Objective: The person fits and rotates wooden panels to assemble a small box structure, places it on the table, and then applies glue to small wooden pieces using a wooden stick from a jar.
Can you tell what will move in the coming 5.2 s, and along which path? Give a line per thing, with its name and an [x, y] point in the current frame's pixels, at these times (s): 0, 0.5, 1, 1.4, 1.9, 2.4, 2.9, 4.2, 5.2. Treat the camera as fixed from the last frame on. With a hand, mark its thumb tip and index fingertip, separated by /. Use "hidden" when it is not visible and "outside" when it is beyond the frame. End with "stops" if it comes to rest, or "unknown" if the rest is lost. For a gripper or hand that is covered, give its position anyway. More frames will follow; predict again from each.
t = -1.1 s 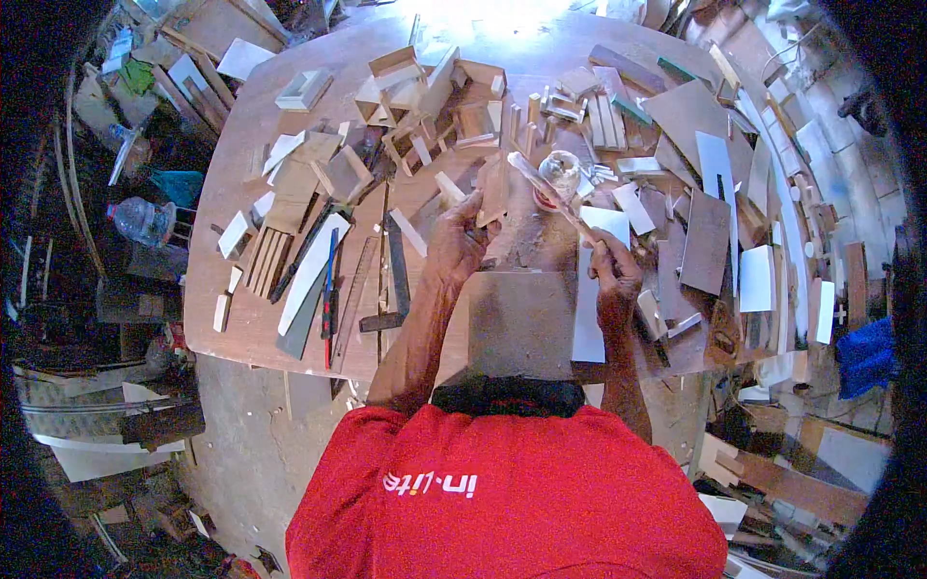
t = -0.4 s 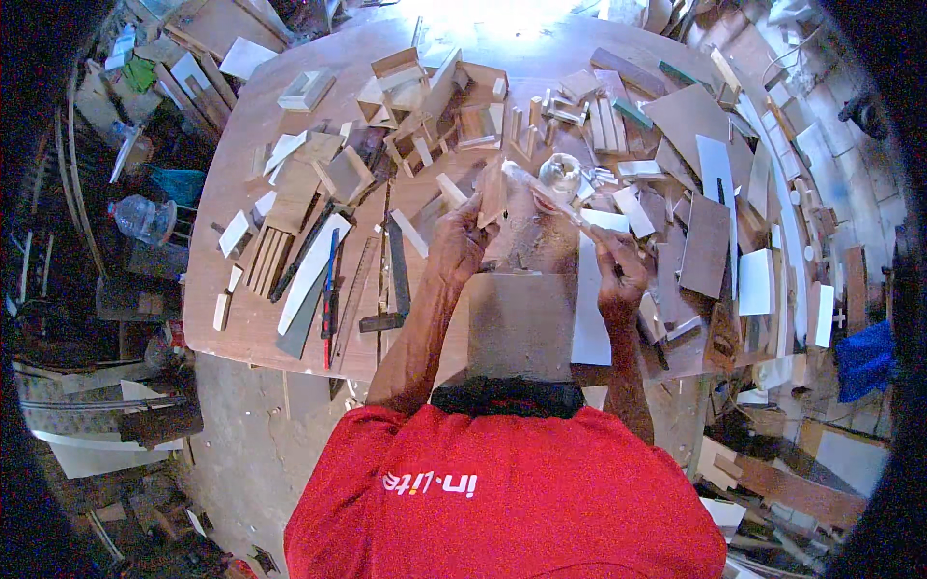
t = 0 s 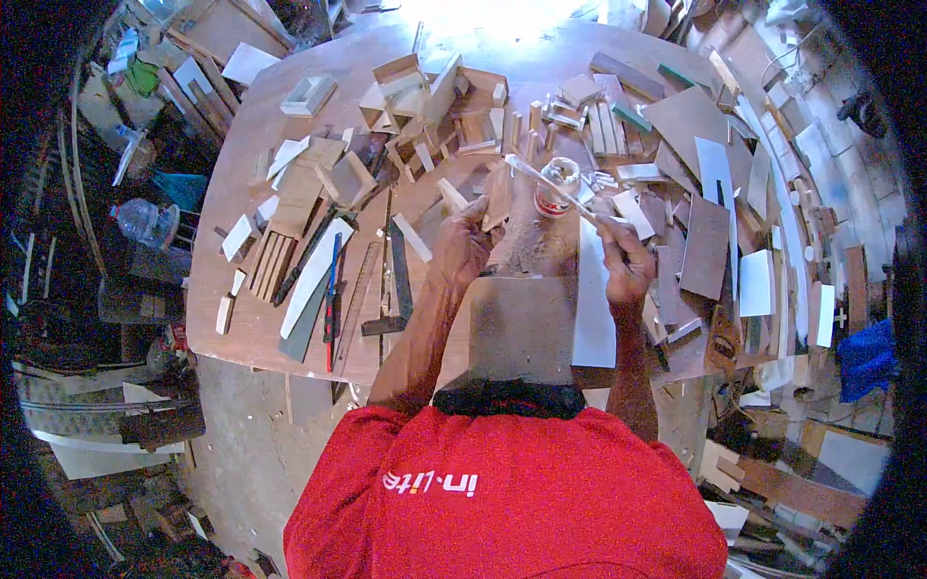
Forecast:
wooden glue stick: [561, 195] [558, 205] [572, 188] [553, 227] [565, 200] [554, 213] [563, 216] [543, 231] [573, 219]
left hand: [477, 200]/[489, 196] [476, 196]/[487, 190] [479, 203]/[493, 203] [476, 197]/[487, 196] [494, 207]/[482, 205] [486, 209]/[481, 206] [482, 210]/[477, 206] stops
right hand: [609, 236]/[604, 222] [605, 245]/[602, 229] [614, 234]/[611, 219] [606, 262]/[598, 248] [612, 250]/[610, 228] [606, 259]/[601, 239] [604, 249]/[590, 258] [593, 278]/[588, 256] [610, 257]/[597, 250]

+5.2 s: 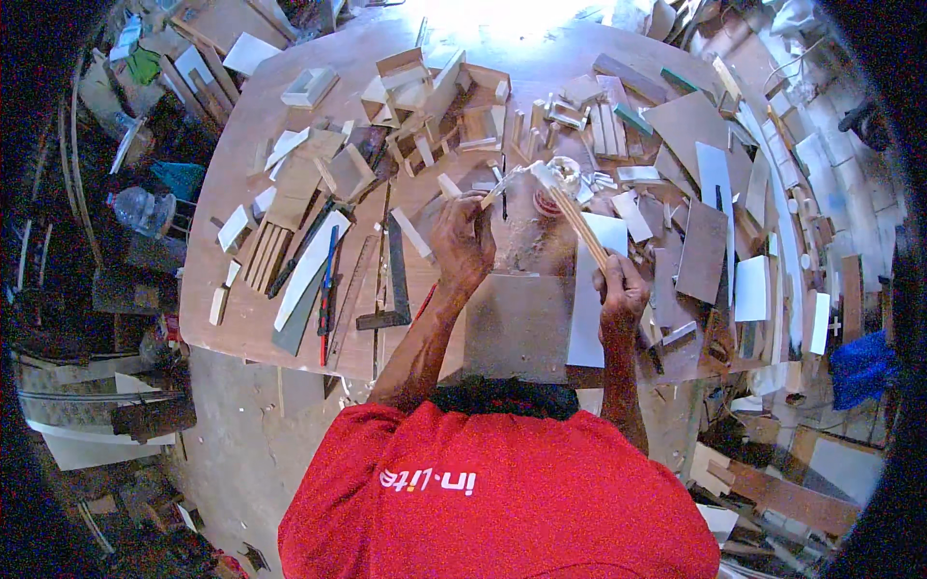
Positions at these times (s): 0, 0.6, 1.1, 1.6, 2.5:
wooden glue stick: [574, 219] [561, 212] [551, 218] [572, 207] [561, 214]
left hand: [483, 212]/[479, 207] [485, 210]/[479, 205] [481, 213]/[478, 208] [478, 203]/[474, 209] [465, 188]/[471, 188]
right hand: [609, 257]/[596, 251] [601, 261]/[595, 246] [593, 270]/[590, 253] [607, 257]/[604, 240] [594, 263]/[591, 244]

